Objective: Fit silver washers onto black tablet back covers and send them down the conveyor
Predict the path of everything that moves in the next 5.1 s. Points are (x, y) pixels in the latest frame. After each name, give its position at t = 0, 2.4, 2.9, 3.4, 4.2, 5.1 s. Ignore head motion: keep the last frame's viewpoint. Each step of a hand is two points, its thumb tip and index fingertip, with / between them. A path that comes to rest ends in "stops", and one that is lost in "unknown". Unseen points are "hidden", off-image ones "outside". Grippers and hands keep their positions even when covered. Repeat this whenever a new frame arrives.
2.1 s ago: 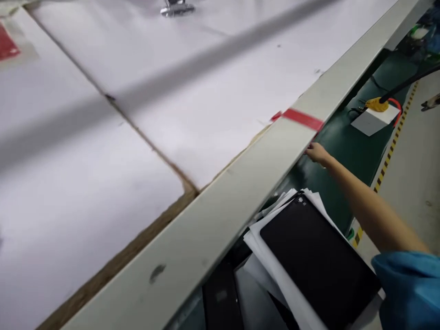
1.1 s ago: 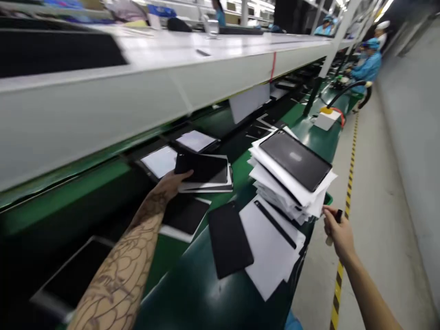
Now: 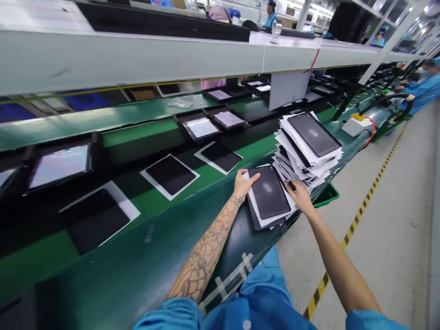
black-handled pressing tool with cream tip: (292, 186) hidden (229, 165) (215, 159) (222, 237) (179, 269)
black tablet back cover: (170, 174) (170, 174) (170, 174) (193, 162) (180, 252) (182, 254)
white protective sheet: (170, 177) (170, 177) (170, 177) (194, 164) (182, 250) (171, 268)
silver washer: hidden hidden hidden outside (180, 276) (160, 281)
left hand: (260, 175)/(246, 171) outside unknown

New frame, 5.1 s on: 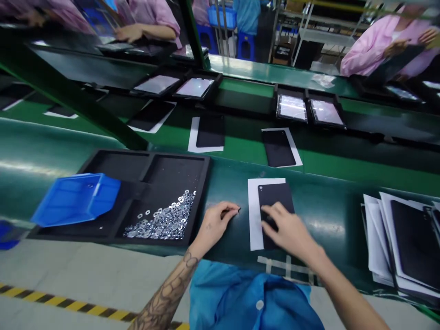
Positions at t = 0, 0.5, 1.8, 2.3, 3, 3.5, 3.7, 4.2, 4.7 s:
black-handled pressing tool with cream tip: (269, 221) hidden (276, 177) (263, 178) (265, 183) (320, 152) (328, 158) (342, 156) (334, 236)
black tablet back cover: (276, 213) (271, 219) (274, 218) (272, 217) (274, 221) (273, 217) (273, 217) (282, 200) (317, 145)
white protective sheet: (264, 213) (264, 213) (264, 213) (264, 213) (264, 213) (264, 213) (264, 213) (272, 195) (310, 145)
black tablet back cover: (278, 148) (278, 148) (278, 148) (278, 148) (278, 148) (302, 151) (309, 152) (319, 147) (306, 207)
white protective sheet: (283, 147) (283, 147) (283, 147) (283, 147) (283, 147) (305, 148) (309, 149) (321, 145) (305, 209)
silver washer: (239, 209) (255, 187) hidden hidden hidden (260, 188) (260, 188) (270, 175) hidden
silver washer: hidden hidden hidden hidden (178, 195) (161, 203) (164, 203) hidden hidden
left hand: (236, 208)/(239, 210) (260, 189)/(259, 190) unknown
right hand: (264, 218)/(261, 205) (266, 205)/(276, 186) (271, 164)/(277, 184) (253, 168)/(264, 185) (253, 174)/(265, 188) (304, 156)/(315, 151) (314, 161)/(326, 157) (335, 153)/(338, 151) (317, 219)/(317, 210)

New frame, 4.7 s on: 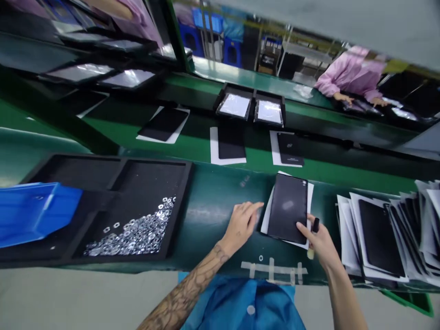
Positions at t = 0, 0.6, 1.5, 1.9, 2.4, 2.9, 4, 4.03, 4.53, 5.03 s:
black-handled pressing tool with cream tip: (313, 235) (317, 226) (290, 189) (289, 189) (289, 188) (293, 176) hidden hidden hidden (274, 176)
black tablet back cover: (288, 209) (302, 204) (272, 212) (272, 212) (270, 212) (275, 211) hidden hidden hidden (278, 218)
white protective sheet: (287, 211) (270, 206) (260, 206) stops
left hand: (254, 210)/(264, 204) (241, 237)/(254, 228) (265, 185)/(265, 184) (262, 186)/(263, 185) (266, 186)/(265, 179) (265, 186)/(268, 175) unknown
right hand: (298, 220)/(299, 211) (302, 220)/(298, 206) (286, 185)/(286, 183) (285, 185)/(285, 183) (285, 185)/(285, 182) (293, 163)/(293, 182) unknown

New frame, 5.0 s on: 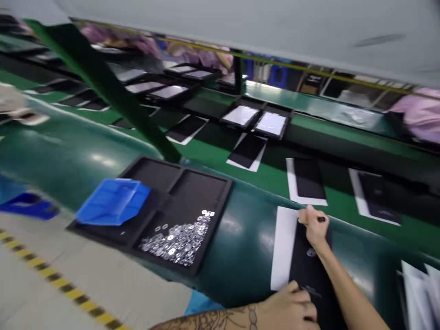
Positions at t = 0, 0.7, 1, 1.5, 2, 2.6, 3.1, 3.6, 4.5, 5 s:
black-handled pressing tool with cream tip: (317, 219) (334, 193) (381, 211) (355, 314) outside (340, 264) (342, 262) (350, 245) (300, 221) (303, 222)
black tablet back cover: (311, 268) (313, 267) (319, 239) (343, 191) stops
white protective sheet: (291, 250) (294, 257) (305, 224) (330, 187) stops
black tablet back cover: (309, 179) (315, 181) (361, 177) (322, 269) (335, 280) (304, 268) (306, 268) (298, 257) (300, 260) (301, 263)
white protective sheet: (305, 182) (310, 185) (348, 182) (314, 274) (300, 270) (306, 262) stops
silver washer: hidden (299, 221) (316, 205) hidden hidden hidden hidden hidden hidden hidden
left hand: outside (306, 329)/(310, 327) (309, 272)/(309, 272) (290, 235)/(295, 233) (272, 257)/(282, 262) (286, 230)/(283, 229) (285, 224)/(283, 221) (291, 223)/(291, 210) (200, 226)/(203, 219) (193, 221)/(190, 221)
right hand: (306, 210)/(310, 229) (314, 190)/(324, 189) (366, 191)/(361, 193) (336, 288)/(340, 283) (343, 316)/(344, 294) (343, 243)/(330, 240) (342, 239)/(334, 236) (344, 230)/(342, 252) (293, 209)/(298, 229) (293, 210)/(297, 230)

